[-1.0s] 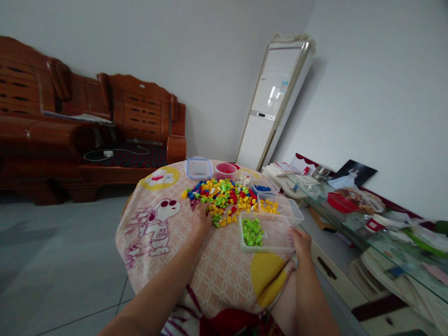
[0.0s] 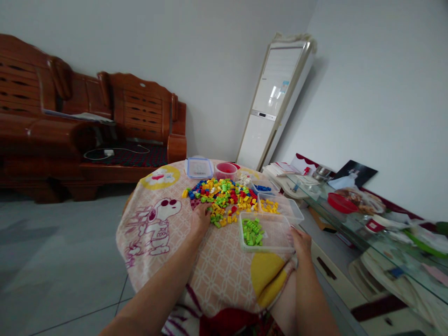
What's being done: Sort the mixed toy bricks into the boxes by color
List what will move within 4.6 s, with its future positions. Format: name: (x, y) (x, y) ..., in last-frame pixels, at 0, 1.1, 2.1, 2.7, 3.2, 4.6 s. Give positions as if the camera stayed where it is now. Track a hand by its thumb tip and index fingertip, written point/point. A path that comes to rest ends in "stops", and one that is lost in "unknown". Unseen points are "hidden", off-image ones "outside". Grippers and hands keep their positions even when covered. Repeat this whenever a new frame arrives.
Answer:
small green toy brick: hidden (214, 218) (215, 213) (247, 229) hidden hidden
small green toy brick: hidden hidden hidden (213, 219) (213, 216) (251, 227)
left hand: (208, 211)/(212, 205) (239, 220)/(244, 217) (218, 212)/(220, 211) (247, 227)/(251, 224) (214, 216)/(216, 211) (252, 229)/(256, 223)

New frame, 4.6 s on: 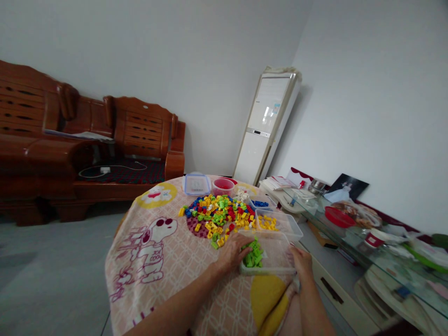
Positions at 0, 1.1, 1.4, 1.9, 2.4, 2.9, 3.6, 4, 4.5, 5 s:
small green toy brick: (215, 244) (215, 244) (215, 244) (215, 244) (215, 244) (215, 239) (244, 244) hidden hidden hidden
small green toy brick: hidden hidden hidden hidden hidden hidden (216, 246) (215, 244) (215, 240) (215, 237)
left hand: (252, 249)/(255, 242) (210, 237)/(215, 234) (215, 241)/(218, 235) (225, 239)/(230, 236) (215, 234)/(219, 230) (215, 237)/(218, 236) (240, 245)/(248, 245) (219, 237)/(224, 232) (217, 240)/(224, 234) (220, 236)/(221, 231)

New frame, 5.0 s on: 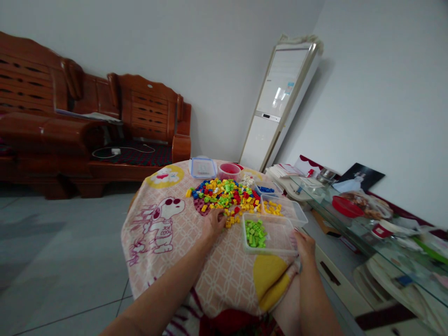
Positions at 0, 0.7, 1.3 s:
small green toy brick: (220, 217) (247, 224) hidden
left hand: (225, 217)/(226, 213) (243, 229)/(248, 221) (224, 226)/(225, 226)

